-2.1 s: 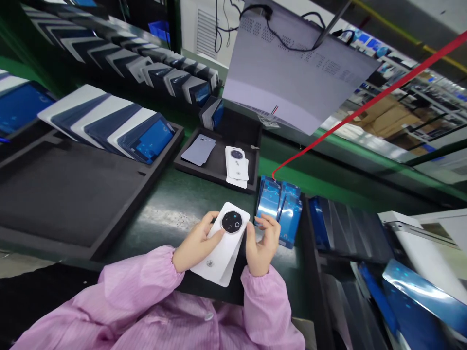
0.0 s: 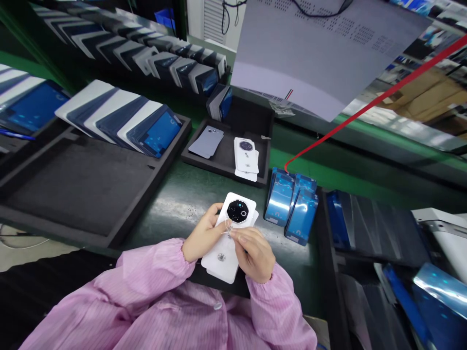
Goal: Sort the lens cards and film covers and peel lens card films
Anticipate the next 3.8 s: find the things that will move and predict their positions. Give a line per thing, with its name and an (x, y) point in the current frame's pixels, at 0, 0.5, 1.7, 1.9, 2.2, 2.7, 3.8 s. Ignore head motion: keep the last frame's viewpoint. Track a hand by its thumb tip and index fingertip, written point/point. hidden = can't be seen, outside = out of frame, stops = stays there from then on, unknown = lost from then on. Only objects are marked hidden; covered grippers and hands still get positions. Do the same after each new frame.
stack of white phone back covers: (228, 236) (228, 237) (229, 238) (229, 237) (231, 242) (234, 245) (225, 241)
left hand: (235, 219)/(231, 209) (235, 220)/(231, 210) (235, 222)/(233, 211) (236, 222)/(233, 211) (238, 226)/(236, 214) (228, 274)/(225, 235) (207, 247)/(203, 229)
right hand: (237, 242)/(238, 238) (239, 243)/(236, 239) (240, 241)/(235, 237) (241, 240)/(236, 237) (246, 228)/(261, 211) (241, 224)/(245, 209) (236, 251)/(246, 230)

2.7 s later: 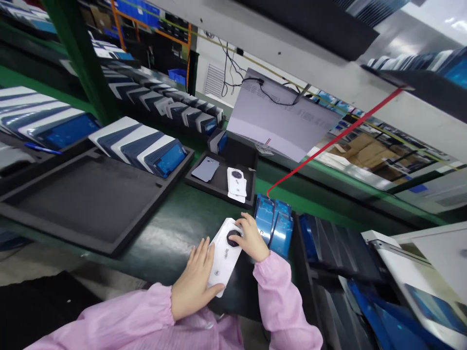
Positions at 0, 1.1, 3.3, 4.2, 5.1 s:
stack of white phone back covers: (224, 255) (212, 261) (204, 257) (170, 147) (178, 147)
left hand: (218, 282)/(218, 245) (202, 255)/(200, 238) (166, 162)/(176, 143) (166, 160)/(170, 140) (167, 160)/(171, 142)
right hand: (231, 237)/(234, 224) (226, 260)/(235, 241) (232, 267)/(220, 254) (174, 160)/(183, 160) (180, 160)/(187, 159)

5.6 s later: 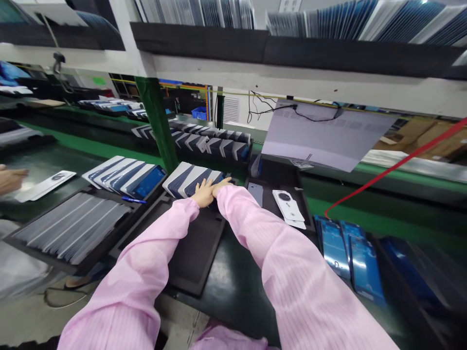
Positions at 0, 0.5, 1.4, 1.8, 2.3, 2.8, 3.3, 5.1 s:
stack of white phone back covers: (232, 190) (223, 188) (222, 193) (222, 192) (226, 189) stops

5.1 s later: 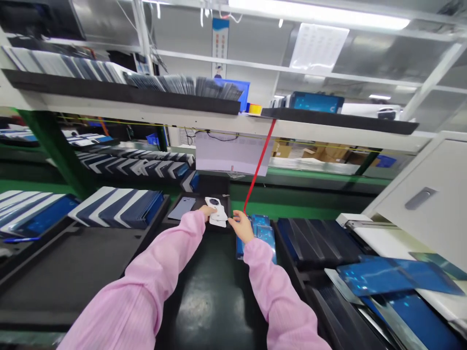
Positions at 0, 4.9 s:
left hand: (218, 202)/(217, 201) (257, 234)/(256, 230)
right hand: (229, 220)/(231, 212) (393, 300)/(399, 308)

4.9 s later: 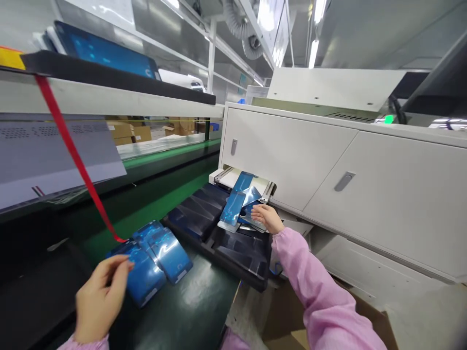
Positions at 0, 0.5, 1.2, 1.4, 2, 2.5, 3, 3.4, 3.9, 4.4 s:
silver phone back cover with blue film: (233, 206) (234, 209) (174, 298) (178, 288) (205, 272) outside outside outside outside outside
silver phone back covers with film: hidden hidden hidden hidden hidden hidden (173, 343) outside outside (191, 310)
left hand: (145, 252)/(142, 248) (224, 209)/(223, 207) (186, 294)/(166, 275) (185, 288)/(172, 278) (190, 322)/(166, 293) outside/(108, 322) outside/(94, 345) outside outside outside
right hand: (247, 209)/(250, 210) (242, 190)/(242, 190) (180, 306)/(183, 277) (186, 293)/(186, 277) (209, 258)/(203, 260) outside (176, 340)/(174, 334) outside outside/(180, 347) (200, 315)/(196, 304)

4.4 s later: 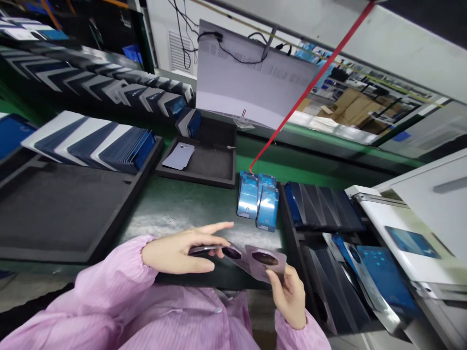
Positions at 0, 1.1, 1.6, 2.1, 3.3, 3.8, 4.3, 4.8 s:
silver phone back cover with blue film: (204, 250) (174, 271) (170, 265) (176, 253) (191, 270) (191, 269) (189, 271) (194, 269)
silver phone back covers with film: (263, 263) (233, 298) (223, 337) (248, 251) (246, 260) (246, 260) (246, 260) (249, 247)
left hand: (206, 266)/(222, 245) (200, 226)/(212, 252) (199, 218)/(214, 246) (186, 199)/(213, 208) (209, 210)/(225, 228) (210, 210)/(227, 229) (209, 211)/(226, 229) (213, 243)/(221, 224)
right hand: (268, 275)/(271, 266) (245, 296)/(236, 283) (242, 325)/(238, 320) (257, 241)/(259, 228) (214, 229)/(209, 230) (216, 225)/(211, 228) (214, 229)/(209, 233) (249, 227)/(253, 217)

